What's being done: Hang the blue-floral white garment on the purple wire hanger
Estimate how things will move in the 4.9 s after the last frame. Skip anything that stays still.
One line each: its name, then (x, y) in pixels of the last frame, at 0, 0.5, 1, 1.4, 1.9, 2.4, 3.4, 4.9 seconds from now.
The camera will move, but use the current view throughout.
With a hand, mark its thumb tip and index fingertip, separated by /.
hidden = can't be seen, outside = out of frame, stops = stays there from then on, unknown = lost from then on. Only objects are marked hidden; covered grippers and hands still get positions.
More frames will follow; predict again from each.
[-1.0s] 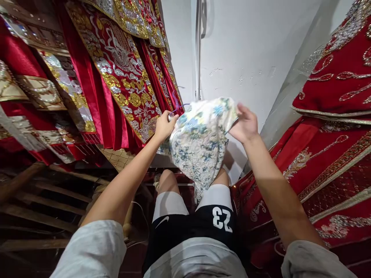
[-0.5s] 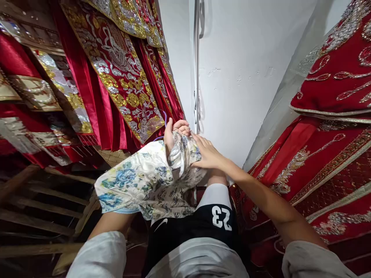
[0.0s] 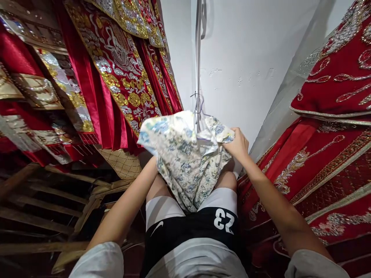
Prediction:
blue-floral white garment: (187, 154) (185, 144) (192, 153) (191, 154) (198, 148) (198, 149) (194, 147) (197, 167)
left hand: (173, 132)/(180, 137) (182, 157)/(178, 151) (189, 173)/(183, 164) (181, 174)/(169, 169) (199, 178)/(200, 181) (202, 174)/(202, 175) (158, 142)/(157, 145) (183, 161)/(175, 166)
right hand: (220, 141)/(228, 131) (214, 128)/(223, 118) (200, 160)/(200, 166) (199, 166)/(202, 173) (201, 161)/(202, 166) (205, 120)/(205, 124) (198, 157)/(198, 162) (204, 135)/(203, 137)

